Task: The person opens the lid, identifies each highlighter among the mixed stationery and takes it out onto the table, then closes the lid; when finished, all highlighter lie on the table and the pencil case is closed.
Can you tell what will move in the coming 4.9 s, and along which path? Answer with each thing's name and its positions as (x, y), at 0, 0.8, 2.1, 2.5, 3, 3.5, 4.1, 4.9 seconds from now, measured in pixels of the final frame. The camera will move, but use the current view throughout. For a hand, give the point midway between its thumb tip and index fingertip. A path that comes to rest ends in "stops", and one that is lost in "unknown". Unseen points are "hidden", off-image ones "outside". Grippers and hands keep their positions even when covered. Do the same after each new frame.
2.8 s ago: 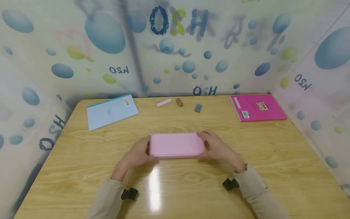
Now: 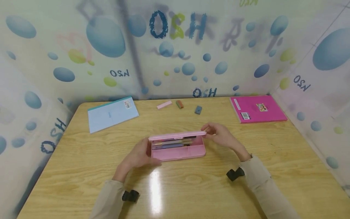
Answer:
pink pencil case: (178, 147) (177, 143) (177, 139) stops
right hand: (200, 134) (197, 125) (196, 124) (188, 127) (178, 138) (177, 140) (177, 142) (179, 138)

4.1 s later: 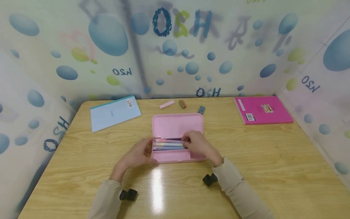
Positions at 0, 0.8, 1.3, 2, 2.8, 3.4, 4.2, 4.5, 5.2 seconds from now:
purple and pink highlighter: (171, 141) (173, 140) (177, 136) (198, 127) (223, 122) (219, 127) (219, 129) stops
right hand: (179, 143) (181, 139) (186, 132) (210, 123) (233, 120) (227, 123) (227, 128) (227, 128) (208, 119)

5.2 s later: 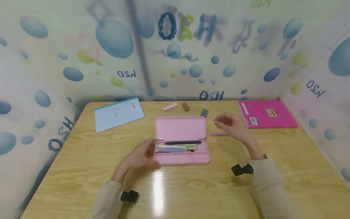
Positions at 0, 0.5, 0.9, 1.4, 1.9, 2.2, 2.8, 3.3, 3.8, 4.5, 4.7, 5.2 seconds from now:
white and yellow highlighter: (173, 147) (173, 147) (173, 147) (173, 146) (176, 145) (179, 143) (187, 135) (214, 130) (229, 136) (224, 138) stops
right hand: (211, 122) (183, 137) (180, 145) (182, 149) (185, 143) (188, 139) (200, 130) (225, 127) (240, 133) (234, 136) stops

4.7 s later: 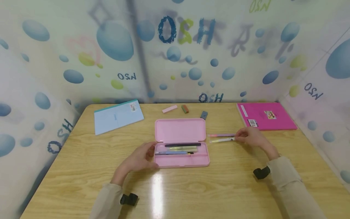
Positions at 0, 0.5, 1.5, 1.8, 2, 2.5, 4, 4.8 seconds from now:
blue highlighter: (173, 153) (173, 153) (173, 153) (173, 153) (173, 153) (173, 153) (174, 149) (181, 137)
right hand: (233, 139) (232, 137) (202, 133) (193, 134) (188, 136) (182, 147) (182, 148) (191, 132)

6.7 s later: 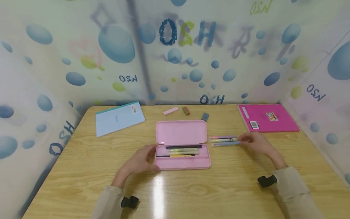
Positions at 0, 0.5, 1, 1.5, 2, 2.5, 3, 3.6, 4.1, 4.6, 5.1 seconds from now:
pale green highlighter: (184, 153) (184, 153) (184, 153) (184, 153) (184, 153) (184, 153) (184, 153) (184, 153) (183, 152) (177, 153) (174, 153)
right hand: (237, 142) (237, 144) (233, 132) (209, 134) (194, 143) (192, 151) (193, 157) (191, 153) (191, 153) (185, 154) (183, 155)

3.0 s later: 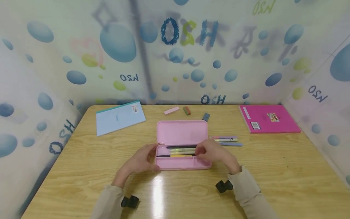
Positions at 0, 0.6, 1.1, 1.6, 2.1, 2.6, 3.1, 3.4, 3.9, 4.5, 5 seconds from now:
pale green highlighter: (184, 153) (184, 153) (184, 153) (178, 153) (175, 153) (178, 149) (180, 147) (180, 143) (200, 134) (230, 143) (227, 146)
right hand: (194, 157) (192, 153) (192, 153) (186, 154) (184, 155) (186, 145) (187, 142) (190, 137) (211, 130) (242, 139) (239, 147)

